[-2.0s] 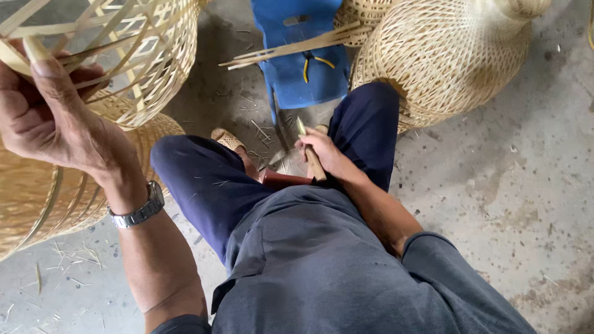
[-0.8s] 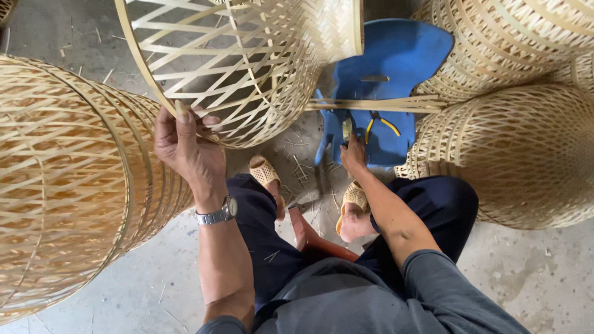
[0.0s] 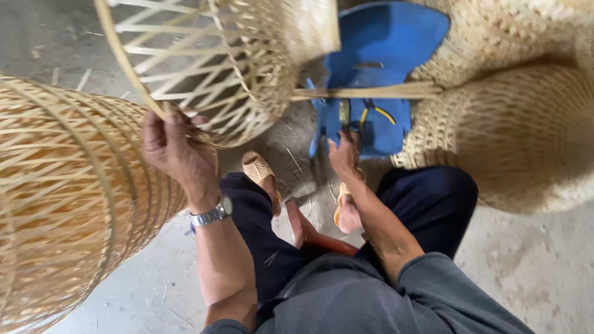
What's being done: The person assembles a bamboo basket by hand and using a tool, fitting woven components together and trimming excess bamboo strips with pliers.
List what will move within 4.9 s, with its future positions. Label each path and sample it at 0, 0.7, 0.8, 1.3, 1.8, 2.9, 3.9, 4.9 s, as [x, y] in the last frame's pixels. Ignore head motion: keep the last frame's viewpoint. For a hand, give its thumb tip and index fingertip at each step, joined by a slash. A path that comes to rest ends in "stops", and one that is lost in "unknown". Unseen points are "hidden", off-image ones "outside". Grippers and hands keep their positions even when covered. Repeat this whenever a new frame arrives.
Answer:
open-weave bamboo basket: [218, 56] [208, 62] [211, 61] [215, 55] [216, 56] [291, 102] [194, 196] hidden
yellow-handled pliers: [372, 110] [372, 110] [372, 110] [380, 114] [380, 118] outside outside outside
left hand: [172, 112]/[166, 100] [167, 104]/[162, 92] [169, 101]/[164, 90] [182, 94]/[172, 79] [182, 95]/[174, 82] [113, 212]/[91, 174] outside outside
right hand: [331, 141]/[340, 129] [359, 132]/[367, 128] [360, 129]/[366, 126] [359, 131]/[370, 116] [364, 132]/[373, 125] [425, 317]/[402, 307] [328, 333]/[292, 300] [323, 333]/[300, 304]

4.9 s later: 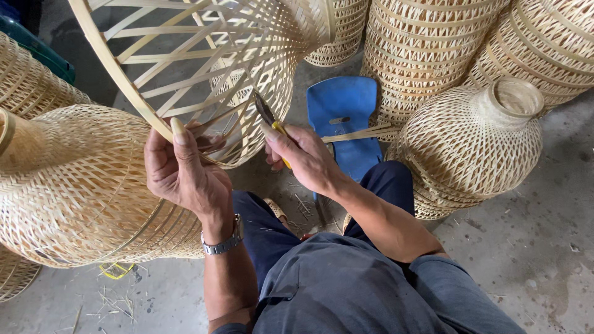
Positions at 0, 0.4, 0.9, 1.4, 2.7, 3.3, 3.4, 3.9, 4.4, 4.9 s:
open-weave bamboo basket: [213, 63] [215, 65] [211, 67] [206, 66] [222, 69] [221, 65] [224, 65] [228, 68] [261, 67] [285, 68]
yellow-handled pliers: [273, 123] [274, 126] [268, 119] [291, 147] [258, 105] [229, 110] [229, 110] [245, 113] [281, 135] [303, 112]
left hand: [175, 132]/[165, 117] [176, 129]/[170, 114] [177, 132]/[168, 116] [173, 129]/[166, 115] [185, 136]/[175, 120] [173, 136]/[172, 117] [174, 136]/[172, 116] [184, 129]/[183, 113] [227, 115]/[225, 101] [233, 115]/[237, 100]
right hand: [273, 132]/[273, 156] [276, 130]/[272, 156] [273, 127]/[275, 159] [275, 164]/[275, 167] [243, 119]/[250, 106] [231, 131]/[240, 116] [229, 131]/[238, 115] [237, 140]/[250, 133] [263, 143]/[281, 147] [282, 132]/[297, 133]

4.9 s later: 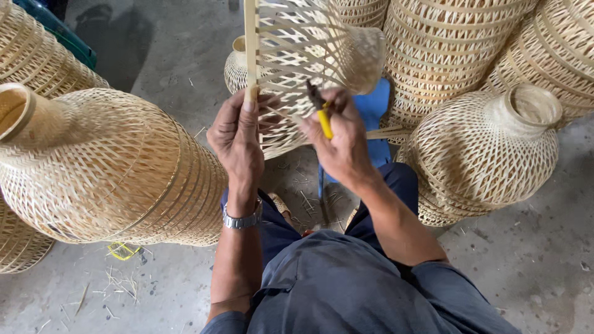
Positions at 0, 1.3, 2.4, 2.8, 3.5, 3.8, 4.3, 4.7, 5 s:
open-weave bamboo basket: [306, 60] [299, 40] [296, 55] [311, 73] [284, 54] [295, 63] [321, 60] [311, 64] [325, 62]
yellow-handled pliers: [320, 106] [296, 130] [308, 129] [338, 95] [292, 132] [319, 104] [315, 102] [330, 88] [313, 109]
left hand: [252, 103]/[256, 89] [254, 92]/[258, 76] [271, 96]/[272, 84] [266, 93]/[274, 83] [264, 98]/[266, 86] [256, 102]/[259, 91] [262, 103]/[269, 93] [254, 104]/[259, 91] [266, 112]/[274, 98]
right hand: [298, 124]/[313, 126] [286, 139]/[292, 137] [294, 142]/[301, 142] [316, 112]/[333, 123] [280, 137]/[293, 143] [295, 120]/[306, 129] [301, 107]/[317, 110] [306, 107]/[318, 103] [305, 109]/[319, 117]

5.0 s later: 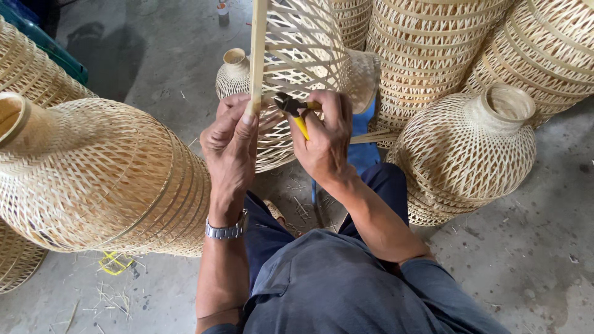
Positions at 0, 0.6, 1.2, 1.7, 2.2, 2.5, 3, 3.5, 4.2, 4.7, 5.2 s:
open-weave bamboo basket: [304, 65] [289, 82] [324, 133] [276, 141] [260, 133] [237, 125] [215, 90] [199, 79] [144, 109] [146, 119] [150, 122]
yellow-handled pliers: [297, 110] [339, 120] [312, 46] [292, 77] [294, 79] [279, 82] [293, 58] [401, 80] [321, 113] [292, 90] [293, 91]
left hand: [251, 114]/[258, 101] [263, 125]/[270, 113] [297, 140]/[308, 123] [306, 181]/[315, 156] [311, 179]/[306, 175] [301, 169]/[301, 165] [313, 183]/[321, 173] [284, 127]/[300, 113] [236, 110]/[244, 99] [234, 114]/[237, 99] [243, 117]/[242, 99]
right hand: [289, 111]/[303, 118] [310, 114]/[320, 114] [318, 73]/[331, 58] [298, 101]/[309, 95] [296, 98]/[308, 93] [283, 94]/[296, 96] [287, 51]/[302, 65] [357, 62]/[366, 58] [313, 131]/[330, 123] [298, 116]/[314, 94] [302, 115]/[320, 93]

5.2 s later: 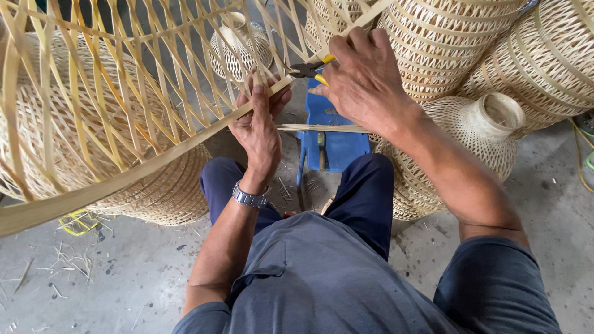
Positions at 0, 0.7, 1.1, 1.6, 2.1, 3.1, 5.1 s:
open-weave bamboo basket: [153, 79] [169, 60] [176, 43] [163, 34] [177, 35] [181, 36] [303, 83]
yellow-handled pliers: [313, 70] [306, 76] [303, 77] [405, 55] [326, 66] [275, 44] hidden
left hand: [256, 89]/[256, 70] [251, 86]/[256, 73] [251, 83]/[257, 74] [233, 79]/[241, 75] [239, 94]/[248, 91] [245, 105]/[249, 96] [315, 141]/[307, 121]
right hand: [318, 96]/[341, 76] [313, 97]/[345, 78] [313, 79]/[341, 73] [377, 63]/[376, 67] [313, 66]/[321, 68] [278, 69]/[286, 61] unknown

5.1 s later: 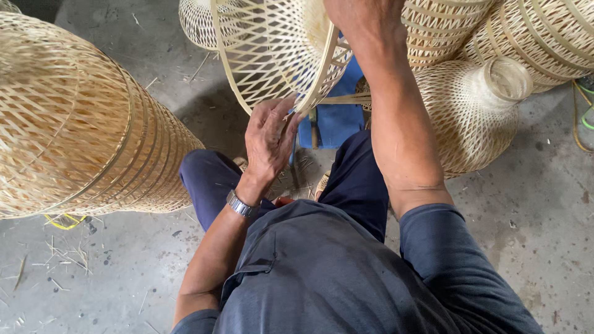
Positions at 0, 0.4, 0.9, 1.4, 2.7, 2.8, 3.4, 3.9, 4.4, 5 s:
open-weave bamboo basket: [283, 51] [277, 54] [253, 63] [222, 48] [253, 40] [263, 45] [252, 78] [220, 108] [207, 114] [209, 115]
wooden-handled knife: [314, 124] [314, 124] [314, 124] [314, 124] [351, 135] [365, 131] [358, 133] [297, 133] [256, 109] [252, 106]
yellow-handled pliers: hidden hidden [384, 91] [334, 119] [347, 94] [347, 94] hidden hidden hidden hidden
left hand: [301, 119]/[290, 96] [287, 95]/[287, 84] [194, 64]/[200, 65] [184, 64]/[187, 68] [187, 52]/[193, 54] [184, 54]/[190, 53] [140, 82]/[151, 78] [114, 98]/[122, 91] [105, 100]/[117, 87] [113, 103]/[125, 91]

